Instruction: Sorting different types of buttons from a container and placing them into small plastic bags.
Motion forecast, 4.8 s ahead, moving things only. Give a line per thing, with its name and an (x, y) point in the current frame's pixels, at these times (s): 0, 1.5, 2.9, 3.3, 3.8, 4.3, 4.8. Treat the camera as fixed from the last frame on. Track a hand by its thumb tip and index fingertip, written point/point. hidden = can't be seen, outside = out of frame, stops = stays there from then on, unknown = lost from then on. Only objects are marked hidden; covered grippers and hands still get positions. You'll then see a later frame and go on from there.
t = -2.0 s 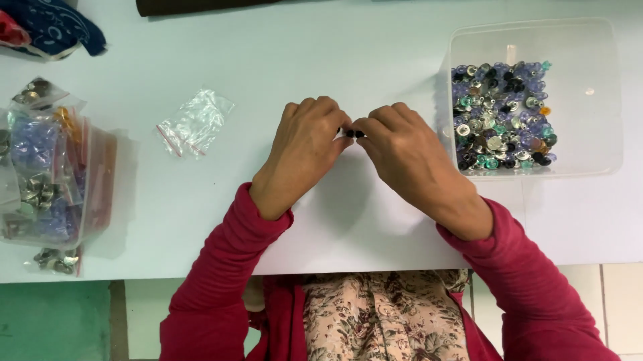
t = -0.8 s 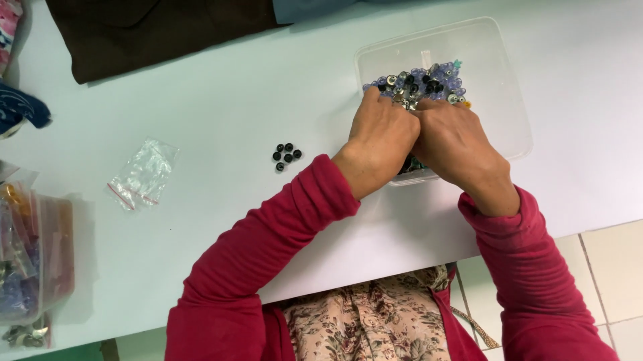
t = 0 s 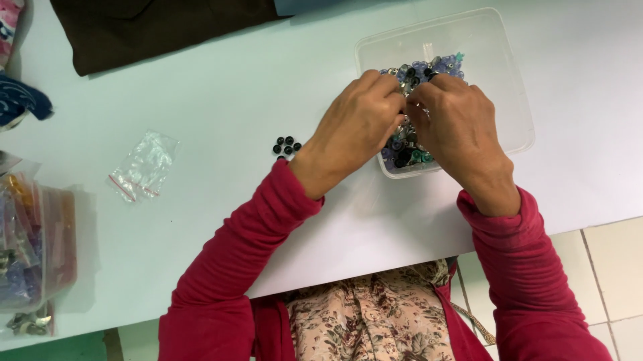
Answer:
left hand: (397, 113)/(395, 109) (381, 78)/(397, 92) (410, 74)/(412, 80) (404, 77)/(407, 76) (274, 154)/(271, 147) (288, 126)/(288, 117) (417, 62)/(422, 70)
right hand: (419, 108)/(418, 104) (446, 65)/(430, 67) (440, 101)/(435, 100) (433, 80)/(432, 72) (298, 147)/(297, 141) (299, 150)/(293, 146) (445, 79)/(447, 83)

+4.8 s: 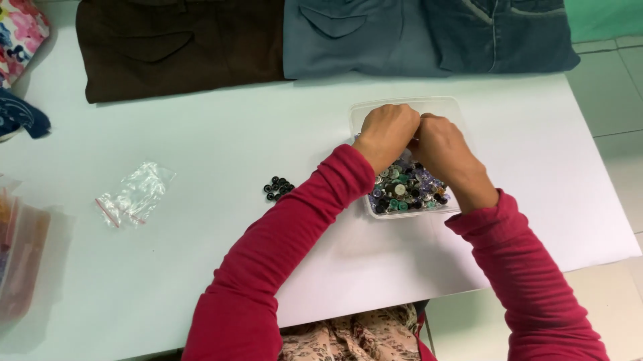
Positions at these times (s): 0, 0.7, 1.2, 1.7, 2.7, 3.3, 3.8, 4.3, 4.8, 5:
small clear zip bag with red seal: (135, 200) (135, 200) (135, 200) (135, 200) (181, 200) (198, 240) (216, 236) (213, 252) stops
left hand: (395, 126)/(399, 133) (391, 129)/(394, 136) (306, 173)/(306, 169) (242, 196)/(239, 191) (140, 230)/(113, 230) (141, 231)/(110, 229) (165, 267)/(179, 234) (207, 263)/(205, 264) (213, 259)/(207, 264) (216, 259)/(211, 269)
right hand: (417, 142)/(418, 146) (412, 144)/(415, 148) (349, 171)/(345, 161) (287, 190)/(281, 179) (192, 222)/(201, 209) (210, 267)/(217, 258) (222, 249)/(222, 248) (223, 256)/(213, 252) (225, 260)/(214, 260) (221, 260)/(212, 261)

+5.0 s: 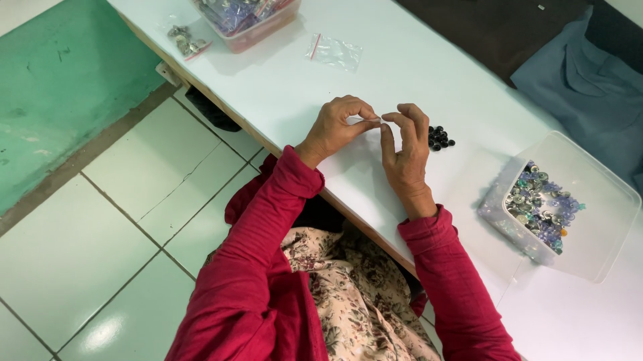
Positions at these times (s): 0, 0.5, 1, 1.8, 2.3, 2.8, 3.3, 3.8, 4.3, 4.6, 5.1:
small clear zip bag with red seal: (379, 121) (374, 124) (377, 125) (386, 107) (443, 95) (442, 90) (444, 83) (442, 84) (443, 80) (436, 84) (432, 75)
left hand: (381, 123)/(374, 124) (380, 124)/(371, 124) (378, 126)/(367, 124) (382, 114)/(377, 111) (429, 122)/(465, 74) (435, 118)/(453, 88) (438, 116)/(456, 82) (436, 117)/(455, 80) (437, 118)/(451, 82) (435, 115)/(445, 88) (430, 100)/(441, 69)
right hand: (386, 125)/(386, 118) (384, 125)/(385, 120) (372, 132)/(385, 126) (386, 126)/(391, 126) (435, 112)/(438, 106) (431, 107)/(438, 95) (426, 110)/(432, 102) (443, 108)/(438, 112) (437, 105)/(430, 93) (450, 106)/(439, 95) (484, 99)/(482, 91)

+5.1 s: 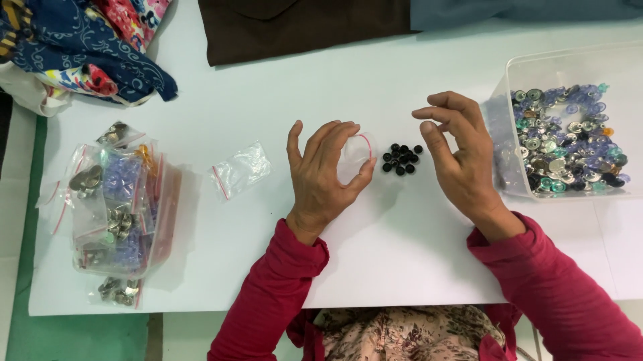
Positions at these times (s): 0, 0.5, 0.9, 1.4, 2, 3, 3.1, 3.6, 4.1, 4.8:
small clear zip bag with red seal: (356, 153) (365, 159) (367, 160) (372, 166) (382, 181) (376, 174) (377, 174) (380, 180) (381, 182) (373, 175)
left hand: (374, 159)/(357, 129) (383, 167)/(367, 132) (385, 169)/(371, 134) (392, 176)/(380, 141) (397, 191)/(394, 150) (396, 182)/(389, 148) (396, 182)/(388, 148) (398, 186)/(392, 150) (398, 187)/(393, 152) (392, 182)/(383, 145)
right hand: (428, 122)/(416, 112) (411, 153)/(413, 140) (421, 141)/(417, 138) (421, 148)/(416, 140) (410, 174)/(403, 161) (420, 162)/(408, 150) (419, 159)/(409, 149) (412, 172)/(403, 162) (413, 174)/(405, 167) (407, 178)/(397, 168)

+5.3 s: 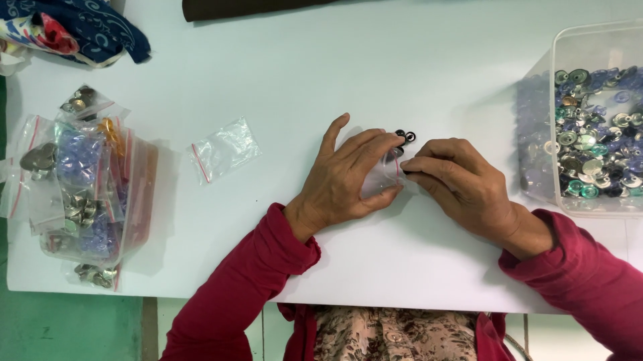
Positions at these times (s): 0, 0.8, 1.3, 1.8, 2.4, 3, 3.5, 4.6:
small clear zip bag with red seal: (384, 175) (369, 155) (369, 154) (373, 158) (381, 165) (366, 153) (370, 156) (379, 162)
bunch of black buttons: (400, 144) (400, 144) (400, 144) (400, 144) (400, 144) (350, 162) (354, 160) (365, 167)
left hand: (400, 180)/(400, 141) (389, 171)/(383, 128) (391, 170)/(384, 127) (395, 175)/(387, 130) (401, 182)/(397, 134) (392, 168)/(378, 122) (393, 171)/(383, 123) (402, 182)/(396, 132)
right hand: (413, 174)/(409, 161) (427, 139)/(420, 123) (413, 146)/(405, 140) (419, 146)/(413, 141) (418, 158)/(409, 151) (405, 154)/(398, 134) (413, 149)/(407, 144) (414, 160)/(405, 150)

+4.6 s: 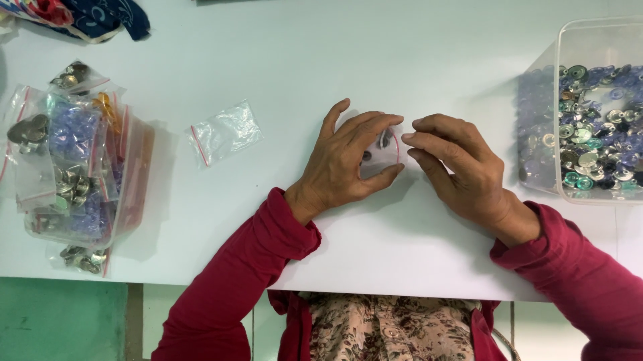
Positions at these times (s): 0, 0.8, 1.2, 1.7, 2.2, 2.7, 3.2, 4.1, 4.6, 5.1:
small clear zip bag with red seal: (382, 149) (365, 138) (374, 143) (385, 154) (395, 164) (399, 147) (424, 128) (430, 144) (416, 124) (417, 122)
bunch of black buttons: (367, 154) (346, 149) (354, 154) (362, 164) (370, 176) (379, 160) (409, 144) (400, 155) (405, 145) (409, 144)
left hand: (403, 170)/(399, 119) (390, 152)/(377, 105) (399, 161)/(389, 112) (404, 175)/(403, 123) (403, 181)/(425, 132) (376, 132)/(416, 119) (405, 163)/(396, 109) (406, 162)/(393, 156) (392, 138)/(387, 140) (393, 140)/(382, 138)
right hand: (417, 147)/(410, 136) (402, 149)/(391, 145) (415, 141)/(404, 133) (424, 148)/(409, 142) (414, 172)/(399, 157) (415, 157)/(416, 118) (450, 131)/(449, 125) (416, 154)/(411, 149) (420, 143)/(414, 129) (430, 138)/(427, 134)

